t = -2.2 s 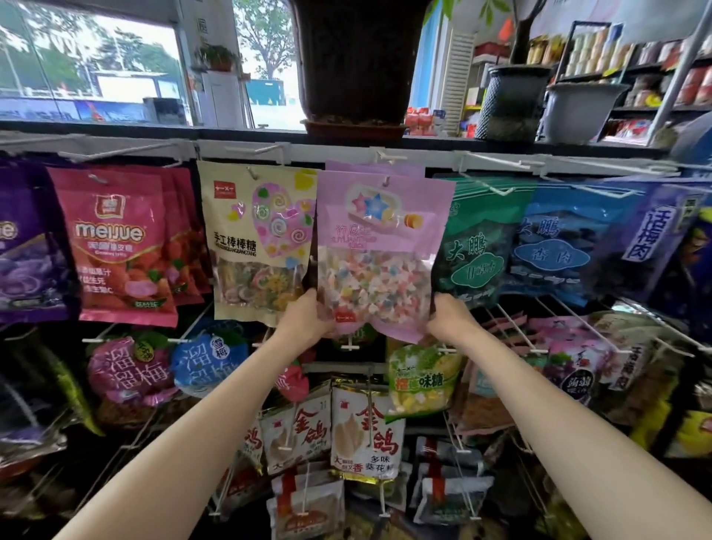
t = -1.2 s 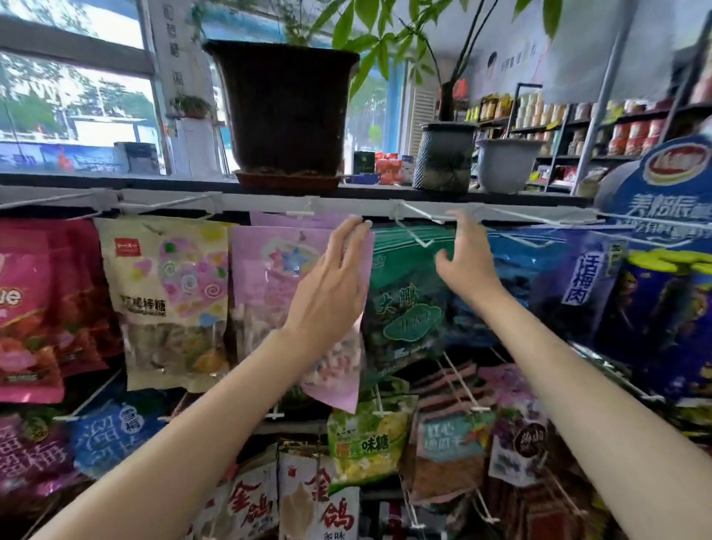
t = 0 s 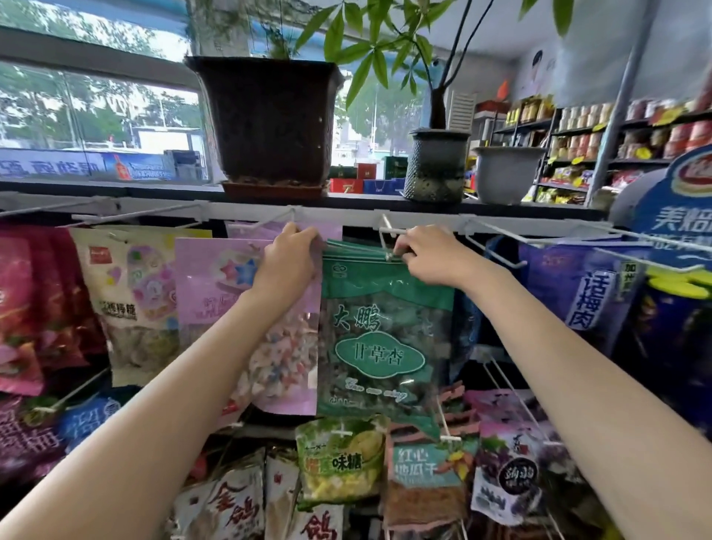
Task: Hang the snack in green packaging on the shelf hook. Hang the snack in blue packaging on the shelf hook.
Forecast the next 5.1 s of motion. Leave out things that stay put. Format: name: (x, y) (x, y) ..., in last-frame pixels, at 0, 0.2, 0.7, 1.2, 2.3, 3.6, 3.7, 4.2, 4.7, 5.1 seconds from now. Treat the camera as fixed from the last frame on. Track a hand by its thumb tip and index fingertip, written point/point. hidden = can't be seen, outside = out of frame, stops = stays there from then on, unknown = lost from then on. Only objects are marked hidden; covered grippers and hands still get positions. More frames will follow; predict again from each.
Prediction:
pink star candy bag: (239, 317) (239, 317) (239, 317) (251, 325) (254, 326) (250, 319) stops
blue dried apricot bag: (473, 323) (473, 323) (473, 323) (473, 323) (473, 323) (473, 323) (473, 323) (484, 308) (527, 349) (522, 343)
left hand: (299, 246)/(313, 238) (299, 244)/(312, 242) (256, 291)/(261, 265) (212, 371)/(213, 369) (205, 342)/(186, 321) (473, 305)/(483, 267) (492, 287)/(491, 245) (470, 265)/(465, 247) (487, 272)/(497, 268) (495, 270)/(504, 269)
right hand: (407, 252)/(390, 249) (407, 255)/(393, 250) (393, 309)/(380, 305) (313, 383)/(321, 387) (300, 315)/(309, 338) (539, 284)/(540, 264) (526, 272)/(536, 238) (498, 252)/(487, 255) (524, 266)/(524, 272) (526, 265)/(522, 273)

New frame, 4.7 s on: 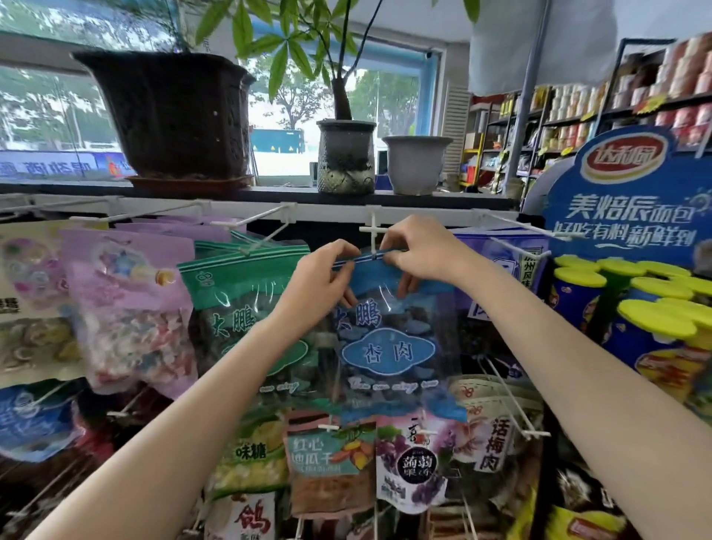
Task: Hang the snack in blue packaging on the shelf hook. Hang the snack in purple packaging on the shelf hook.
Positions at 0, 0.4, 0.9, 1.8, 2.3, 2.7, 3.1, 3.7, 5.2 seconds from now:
blue dried apricot bag: (392, 337) (387, 332) (368, 327) (367, 321) stops
purple dried plum bag: (506, 278) (506, 278) (506, 278) (478, 295) (493, 304) (480, 311) (483, 311) (503, 321) (510, 327)
cream dried plum bag: (489, 434) (489, 434) (489, 434) (489, 434) (489, 434) (489, 434) (489, 434) (489, 434) (485, 456)
left hand: (348, 261)/(359, 257) (348, 259)/(360, 258) (363, 274)/(373, 277) (477, 248)/(469, 226) (494, 234)/(483, 228) (494, 242)/(482, 231) (487, 238)/(478, 232) (496, 258)/(496, 228) (476, 401)/(473, 400)
right hand: (386, 254)/(379, 260) (386, 254)/(383, 262) (410, 261)/(395, 243) (511, 246)/(511, 232) (529, 253)/(527, 258) (498, 234)/(490, 234) (503, 231)/(497, 237) (546, 234)/(531, 241) (498, 400)/(505, 409)

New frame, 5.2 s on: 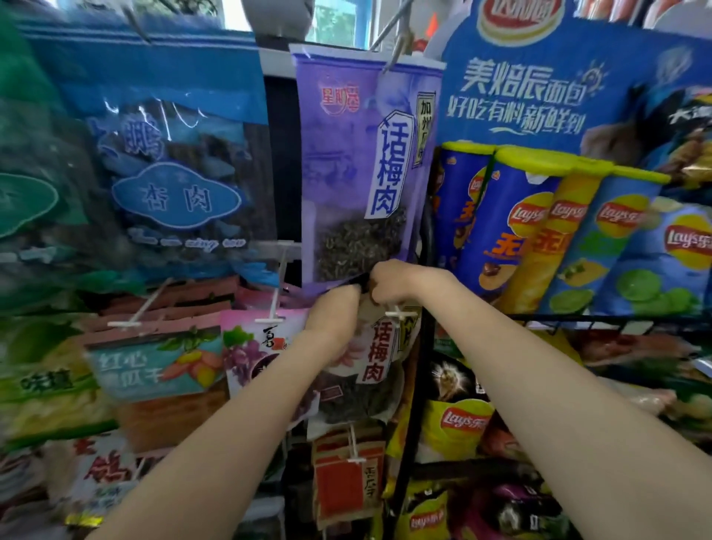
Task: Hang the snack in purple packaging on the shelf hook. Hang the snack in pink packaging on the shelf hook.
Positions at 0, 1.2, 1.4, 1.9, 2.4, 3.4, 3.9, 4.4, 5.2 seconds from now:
cream dried plum bag: (365, 362) (359, 380) (365, 368) (374, 362) (354, 361) stops
pink grape jelly pouch: (261, 356) (261, 356) (261, 356) (261, 356) (261, 356) (273, 359) (277, 366) (273, 373) (267, 375)
left hand: (353, 299)/(352, 301) (361, 308)/(354, 301) (365, 304)/(353, 296) (348, 354)/(356, 314) (267, 389)/(278, 352) (251, 318)/(253, 290) (252, 318)/(251, 312) (239, 369)/(254, 328) (124, 333)/(122, 299)
right hand: (374, 294)/(379, 300) (415, 299)/(408, 305) (417, 310)/(407, 315) (421, 284)/(398, 275) (331, 315)/(307, 277) (295, 308)/(296, 316) (293, 315)/(290, 310) (306, 335)/(301, 311) (176, 322)/(193, 293)

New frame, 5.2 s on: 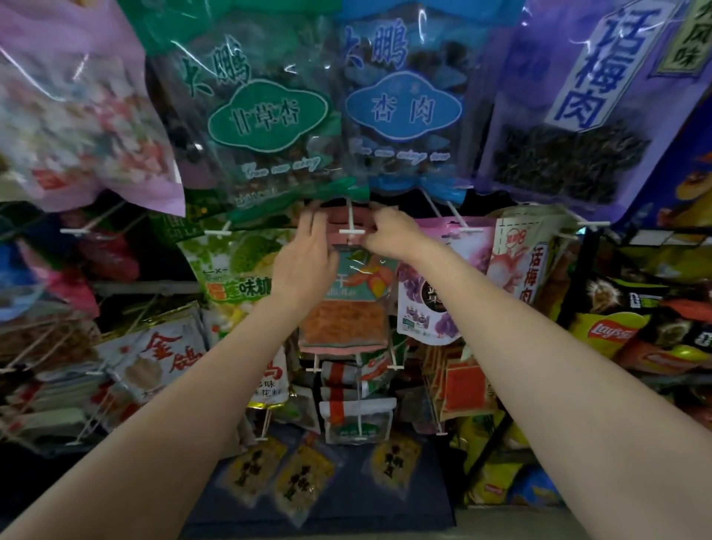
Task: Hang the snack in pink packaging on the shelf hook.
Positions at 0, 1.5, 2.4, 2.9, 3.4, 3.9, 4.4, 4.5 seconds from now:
pink and teal sweet potato bag: (347, 295) (351, 303) (362, 292) stops
green durian candy bag: (239, 281) (239, 281) (257, 280) (259, 271) (251, 300) (243, 287) stops
left hand: (330, 244)/(321, 216) (324, 243)/(325, 246) (221, 244)/(216, 208) (216, 241)/(219, 220) (208, 244)/(211, 242) (193, 287)/(195, 255) (220, 314)/(224, 271) (210, 315)/(215, 273)
right hand: (359, 238)/(361, 214) (358, 247)/(363, 227) (260, 259)/(266, 228) (252, 234)/(260, 227) (256, 251)/(255, 236) (261, 285)/(265, 239) (296, 316)/(292, 277) (298, 308)/(298, 275)

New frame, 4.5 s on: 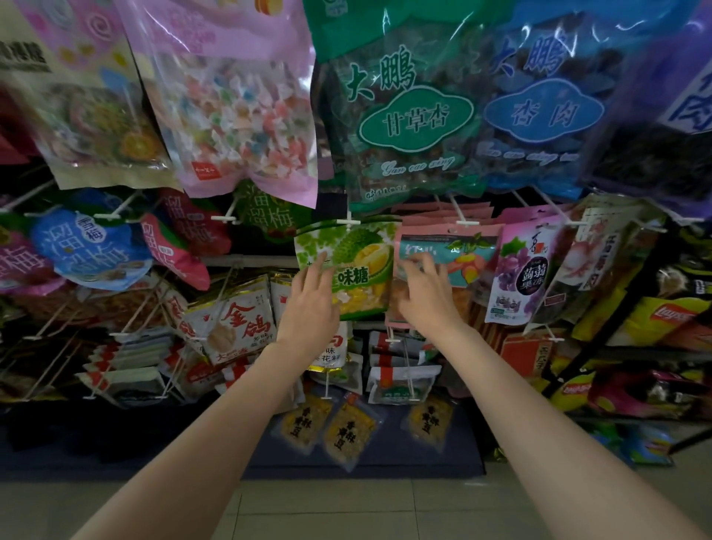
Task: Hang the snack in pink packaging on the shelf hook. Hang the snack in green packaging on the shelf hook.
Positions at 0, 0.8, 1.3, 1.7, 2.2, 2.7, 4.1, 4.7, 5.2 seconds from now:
round green plum pouch: (267, 209) (267, 209) (262, 201) (266, 200) (255, 204) (263, 254) stops
round pink plum pouch: (172, 252) (172, 252) (172, 252) (172, 252) (172, 252) (172, 252) (182, 231) (165, 264) (149, 255)
left hand: (330, 294)/(331, 257) (215, 269)/(215, 230) (249, 244)/(243, 209) (248, 238)/(242, 209) (241, 240)/(239, 210) (220, 238)/(221, 207) (136, 209)/(150, 200) (117, 222)/(120, 229) (56, 262)/(72, 255)
right hand: (405, 289)/(399, 259) (256, 247)/(262, 214) (277, 206)/(287, 181) (280, 192)/(287, 170) (273, 192)/(264, 190) (276, 215)/(249, 208) (183, 204)/(187, 197) (180, 226)/(178, 220) (161, 235)/(159, 218)

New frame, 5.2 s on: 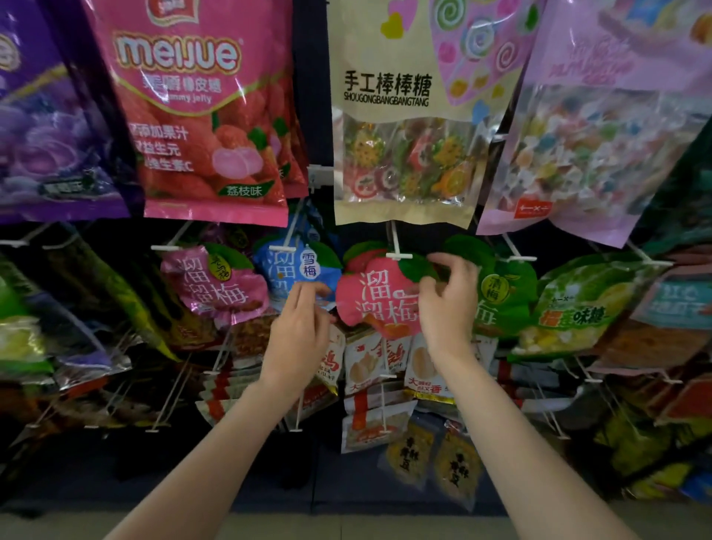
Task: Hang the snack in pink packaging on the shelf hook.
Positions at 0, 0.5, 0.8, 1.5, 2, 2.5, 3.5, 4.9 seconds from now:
round pink plum pouch: (384, 292) (383, 290) (383, 290) (383, 290) (383, 290) (383, 290) (362, 303) (390, 297)
round blue plum pouch: (298, 271) (303, 273) (314, 271) (311, 263) (300, 309) (302, 296) (272, 284) (291, 291)
left hand: (321, 303)/(327, 294) (270, 264)/(261, 219) (285, 242)/(284, 229) (274, 241)/(278, 222) (258, 265)/(268, 259) (265, 247)/(264, 248) (314, 264)/(335, 236) (336, 301)/(342, 308)
right hand: (428, 274)/(425, 254) (307, 251)/(324, 227) (309, 236)/(321, 211) (325, 215)/(318, 228) (323, 254)/(317, 253) (314, 261)/(333, 235) (357, 260)/(350, 250) (423, 256)/(423, 268)

